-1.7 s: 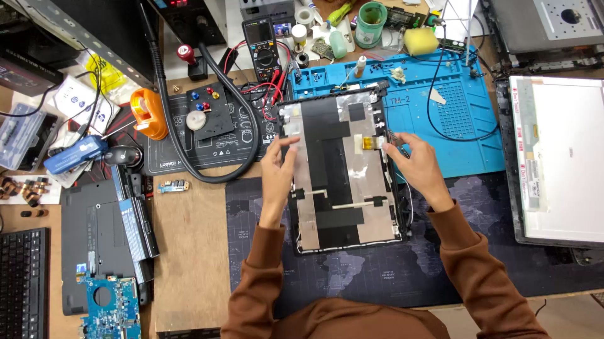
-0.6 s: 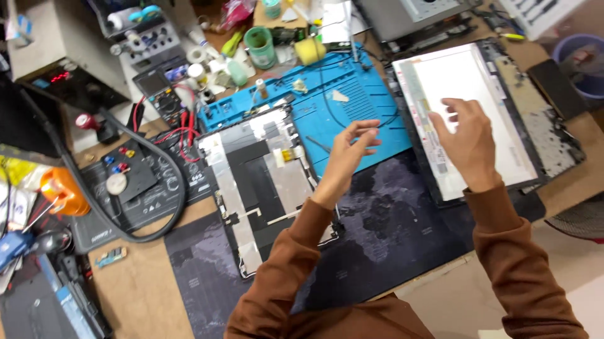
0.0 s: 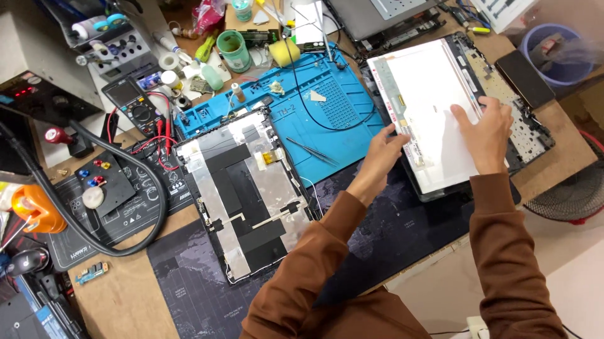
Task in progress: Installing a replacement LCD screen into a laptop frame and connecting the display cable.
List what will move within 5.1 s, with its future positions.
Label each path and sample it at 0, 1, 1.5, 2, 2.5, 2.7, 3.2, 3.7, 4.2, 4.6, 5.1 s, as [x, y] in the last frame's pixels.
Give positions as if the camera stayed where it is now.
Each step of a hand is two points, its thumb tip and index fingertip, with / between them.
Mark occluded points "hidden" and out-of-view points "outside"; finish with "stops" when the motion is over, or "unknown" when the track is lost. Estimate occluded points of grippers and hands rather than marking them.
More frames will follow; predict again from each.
LCD screen panel: [434, 115] [449, 108] [440, 119] [440, 118] [430, 113] [415, 105] [334, 178] [260, 225] [223, 223] [198, 184] [237, 214]
left hand: [409, 134]/[393, 124] [416, 140]/[403, 130] [417, 143]/[403, 134] [412, 135]/[397, 123] [394, 144]/[379, 128] [365, 146]/[358, 148] [241, 207]/[275, 204] [235, 277]/[249, 240] [193, 255]/[186, 228] [185, 254]/[177, 245] [192, 238]/[188, 218]
right hand: [455, 108]/[479, 100] [487, 94]/[496, 95] [476, 99]/[481, 107] [472, 99]/[472, 107] [467, 93]/[459, 105] [465, 84]/[468, 99] [359, 151]/[347, 142] [234, 222]/[201, 253] [247, 180]/[237, 163] [257, 190]/[246, 192] [272, 180]/[269, 161]

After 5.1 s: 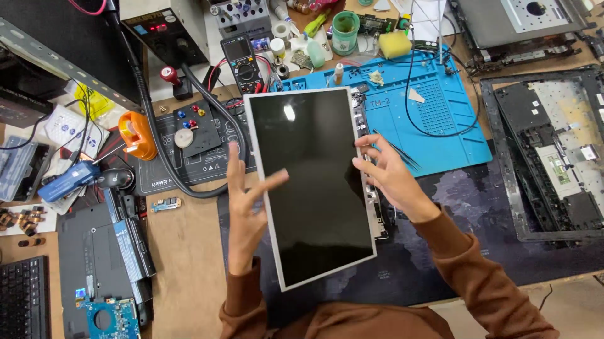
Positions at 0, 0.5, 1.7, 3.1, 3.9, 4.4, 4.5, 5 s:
LCD screen panel: [311, 186] [327, 173] stops
black tweezers: [400, 153] [400, 153] [388, 143] [372, 126] [290, 14] outside hidden hidden
left hand: [276, 192]/[287, 172] [281, 177]/[281, 166] [326, 186]/[321, 164] [338, 142]/[339, 116] [257, 51]/[258, 41] [258, 45]/[263, 37] [256, 45]/[263, 37] [259, 55]/[264, 46]
right hand: [357, 162]/[357, 144] [359, 155]/[368, 134] [385, 148]/[381, 135] [384, 133]/[387, 127] [303, 17]/[302, 18] outside/[275, 6] outside [270, 26]/[264, 13]

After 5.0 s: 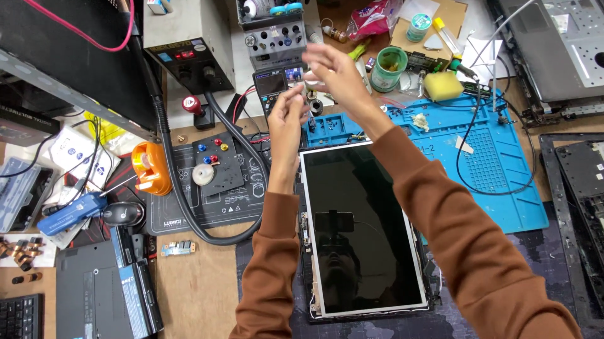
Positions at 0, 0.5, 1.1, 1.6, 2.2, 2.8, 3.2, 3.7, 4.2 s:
LCD screen panel: [361, 226] [363, 226] [361, 222] [358, 222] [350, 246] [357, 244] [364, 222] [366, 220] [367, 226]
foil-lined laptop lid frame: [362, 228] [362, 228] [365, 227] [358, 227] [353, 254] [359, 249] [366, 226] [368, 225] [372, 220]
left hand: [299, 96]/[304, 85] [311, 192]/[309, 175] [305, 232]/[305, 226] [307, 220]/[302, 213] [339, 192]/[340, 189] [408, 184]/[402, 181] [378, 176]/[379, 172] [338, 215]/[342, 214] [340, 229]/[345, 219]
right hand: [313, 63]/[306, 47] [345, 152]/[341, 147] [358, 158]/[363, 144] [357, 159]/[370, 143] [433, 155]/[404, 178] [403, 210]/[389, 195] [417, 216]/[412, 201] [418, 217]/[417, 201] [427, 232]/[433, 203]

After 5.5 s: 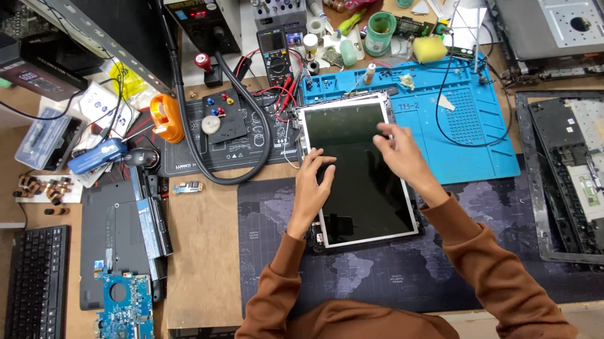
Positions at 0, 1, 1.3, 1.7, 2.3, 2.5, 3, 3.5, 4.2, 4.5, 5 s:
LCD screen panel: [358, 171] [360, 165] [329, 159] [280, 174] [261, 185] [263, 186] [247, 190] [244, 191] [257, 185] stops
display cable with yellow-taped connector: hidden hidden hidden [326, 192] [323, 192] [321, 195] [308, 192] [312, 188] [308, 193] [301, 196] [298, 196]
left hand: [333, 167]/[336, 160] [337, 165]/[334, 153] [295, 146]/[305, 128] [280, 173]/[246, 136] [247, 204]/[219, 157] [249, 206]/[220, 159] [234, 209]/[199, 165] [230, 211]/[197, 167] [244, 202]/[211, 159] [247, 202]/[213, 161] [249, 207]/[218, 160]
right hand: [376, 140]/[378, 127] [393, 108]/[384, 101] [347, 136]/[326, 123] [328, 161]/[320, 154] [324, 198]/[325, 186] [327, 200]/[329, 192] [310, 190]/[305, 186] [314, 196]/[310, 183] [312, 193]/[311, 191] [303, 198]/[304, 195] [299, 201]/[298, 197]

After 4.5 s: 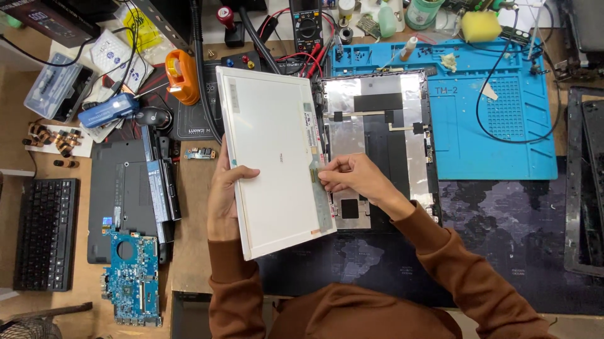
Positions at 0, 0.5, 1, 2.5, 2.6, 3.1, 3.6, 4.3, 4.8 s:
left hand: [262, 175]/[230, 128] [265, 181]/[235, 127] [265, 176]/[238, 121] [268, 178]/[244, 122] [268, 179]/[244, 121] [269, 178]/[244, 123] [268, 180]/[245, 123] [262, 179]/[235, 124] [262, 179]/[237, 123]

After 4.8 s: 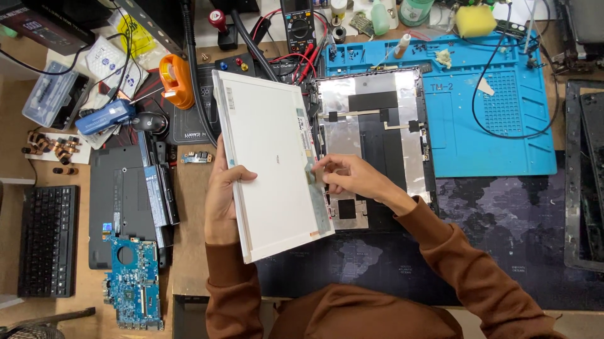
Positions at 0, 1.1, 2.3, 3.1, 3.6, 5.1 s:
left hand: [257, 182]/[230, 126] [262, 181]/[236, 123] [267, 181]/[242, 122] [266, 181]/[242, 123] stops

